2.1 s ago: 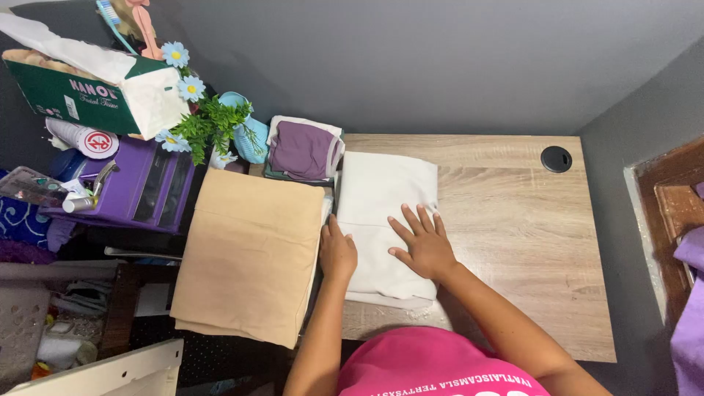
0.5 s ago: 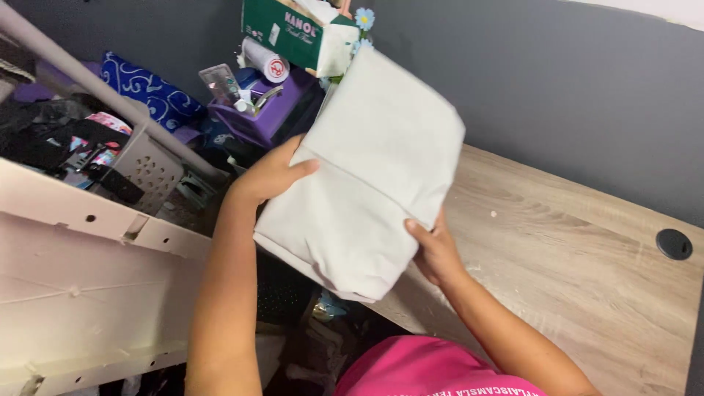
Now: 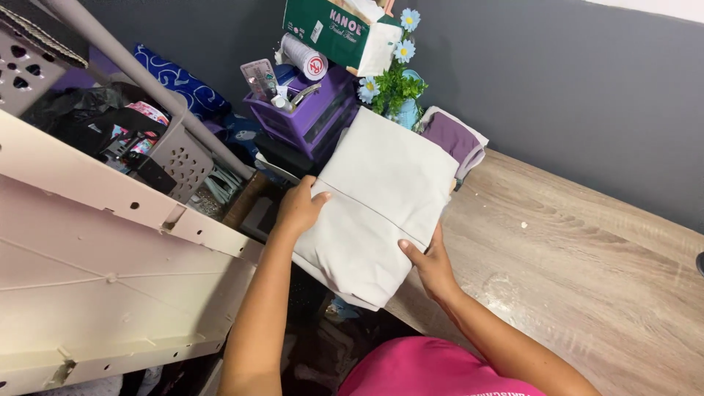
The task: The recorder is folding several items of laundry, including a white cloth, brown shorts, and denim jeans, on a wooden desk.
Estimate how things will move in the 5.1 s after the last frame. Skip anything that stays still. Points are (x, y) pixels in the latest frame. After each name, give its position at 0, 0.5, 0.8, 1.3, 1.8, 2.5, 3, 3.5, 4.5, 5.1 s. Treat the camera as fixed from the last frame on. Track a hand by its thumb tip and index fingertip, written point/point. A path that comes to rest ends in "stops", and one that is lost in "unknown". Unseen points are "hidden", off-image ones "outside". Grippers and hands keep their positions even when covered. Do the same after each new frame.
folded white cloth: (374, 206) (460, 219) stops
left hand: (327, 194)/(316, 183) (363, 215)/(356, 180) (361, 219)/(359, 185) (363, 213)/(354, 176) (517, 333)/(522, 291) outside outside outside outside outside
right hand: (403, 238)/(431, 208) (370, 278)/(394, 217) (358, 285)/(365, 229) (389, 211)/(399, 180) (511, 300)/(527, 280) outside outside outside outside outside

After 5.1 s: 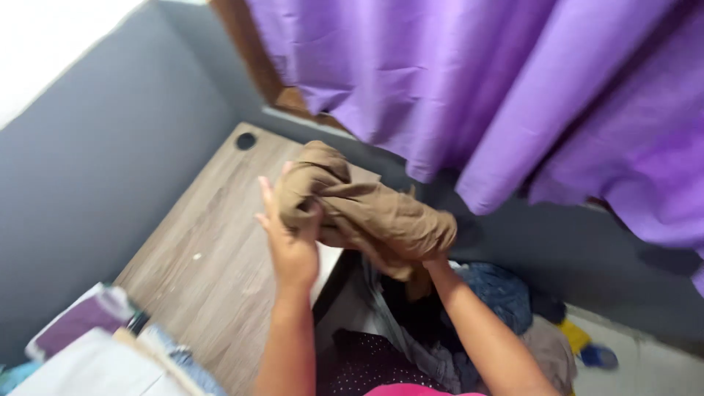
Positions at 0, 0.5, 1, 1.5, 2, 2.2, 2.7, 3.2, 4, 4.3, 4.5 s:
brown drawstring shorts: (365, 212) (230, 202) (264, 205) (258, 218) (278, 224) (262, 228) (240, 226) (253, 218) (247, 201) stops
left hand: (317, 207)/(283, 173) (191, 265)/(194, 268) (225, 241)/(220, 235) (252, 245)/(244, 236) (249, 267)/(244, 263) (220, 265)/(220, 262) (171, 277)/(177, 272) (192, 284)/(194, 288) (216, 251)/(224, 245) (224, 256)/(227, 253) (216, 252)/(220, 246)
right hand: (410, 225)/(429, 207) (275, 146)/(266, 116) (274, 230)/(263, 217) (263, 244)/(257, 247) (252, 224)/(245, 220) (271, 229)/(270, 223) (239, 259)/(240, 245) (239, 181)/(239, 185) (217, 244)/(216, 236) (230, 249)/(233, 238) (228, 246)/(231, 235)

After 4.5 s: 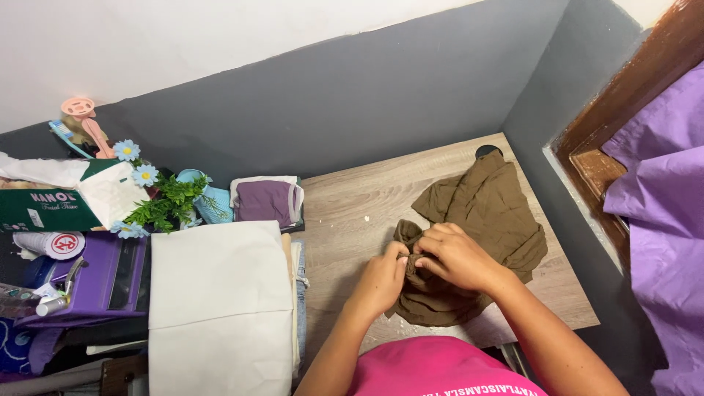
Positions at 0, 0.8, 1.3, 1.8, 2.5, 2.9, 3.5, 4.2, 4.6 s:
brown drawstring shorts: (470, 242) (433, 257) (441, 171) (414, 197) (427, 206) (433, 225) (430, 225) (429, 248) (422, 249)
left hand: (404, 260)/(407, 253) (338, 236)/(348, 218) (322, 129)/(330, 97) (339, 155)/(350, 134) (341, 149)/(336, 133) (384, 263)/(375, 243) (406, 250)/(380, 249) (393, 259)/(365, 244) (392, 263)/(364, 258)
right hand: (416, 264)/(425, 256) (418, 248)/(433, 230) (531, 94)/(522, 87) (519, 119)/(525, 112) (510, 106)/(488, 80) (469, 260)/(479, 233) (452, 257)/(448, 246) (484, 263)/(481, 244) (458, 250)/(476, 254)

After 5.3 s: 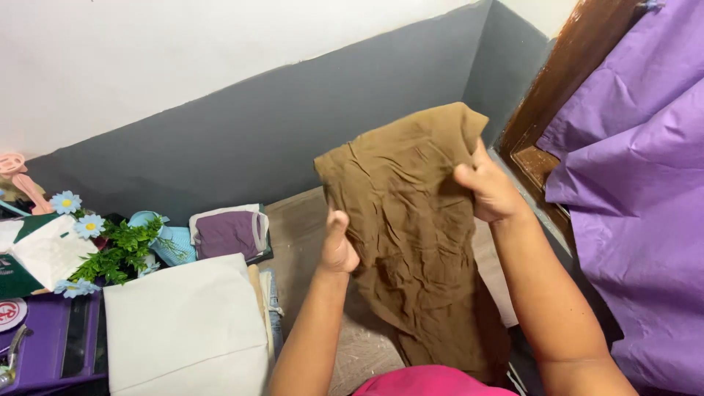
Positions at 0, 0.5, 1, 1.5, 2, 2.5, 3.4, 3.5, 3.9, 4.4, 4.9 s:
brown drawstring shorts: (416, 225) (418, 236) (395, 267) (426, 264) (501, 70) (380, 237) (396, 264) (395, 265) (404, 265) (401, 264) (416, 264)
left hand: (350, 208)/(345, 189) (377, 218)/(373, 195) (385, 240)/(375, 232) (367, 229)/(354, 178) (381, 36)/outside (315, 261)/(301, 241) (333, 283)/(323, 277) (328, 270)/(320, 260) (323, 251)/(317, 248) (314, 252)/(310, 251) (321, 256)/(312, 257)
right hand: (446, 164)/(449, 125) (435, 169)/(460, 113) (400, 225)/(408, 189) (439, 200)/(440, 162) unknown

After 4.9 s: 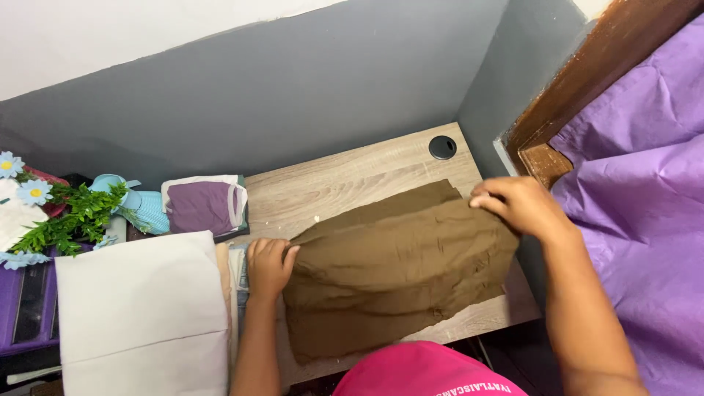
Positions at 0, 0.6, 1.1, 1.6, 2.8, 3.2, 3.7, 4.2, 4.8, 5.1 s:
brown drawstring shorts: (396, 270) (390, 255) (361, 250) (376, 264) (373, 253) (373, 280) (378, 276) (375, 276) (374, 285) (376, 276)
left hand: (296, 247)/(288, 246) (341, 259)/(321, 237) (327, 296)/(297, 280) (315, 257)/(298, 254) (322, 302)/(294, 268) (341, 271)/(322, 246) (341, 260)/(321, 227) (340, 257)/(330, 231) (333, 313)/(343, 293) (319, 261)/(299, 245)
right hand: (473, 200)/(473, 192) (431, 234)/(437, 208) (371, 205)/(369, 181) (432, 251)/(447, 236) (428, 292)/(436, 276) (397, 268)/(403, 243) (377, 281)/(375, 253) (378, 280)/(375, 253) (403, 306)/(391, 257) (393, 254)/(388, 214)

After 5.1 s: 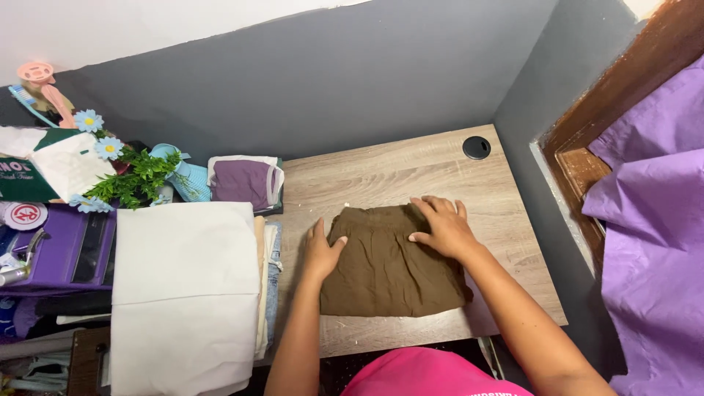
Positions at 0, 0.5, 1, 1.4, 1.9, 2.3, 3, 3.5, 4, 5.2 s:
brown drawstring shorts: (394, 261) (396, 272) (281, 281) (177, 312) (178, 303) (178, 303) (178, 303) hidden hidden hidden
left hand: (341, 238)/(323, 223) (359, 301)/(343, 299) (154, 284)/(119, 242) (155, 276)/(132, 245) (172, 268)/(155, 240) (182, 273)/(164, 246) (386, 350)/(389, 311) outside outside outside
right hand: (413, 240)/(412, 202) (407, 245)/(417, 229) (335, 235)/(332, 195) (197, 338)/(224, 269) (169, 353)/(180, 287) (173, 352)/(199, 280) (411, 340)/(441, 318) outside outside outside

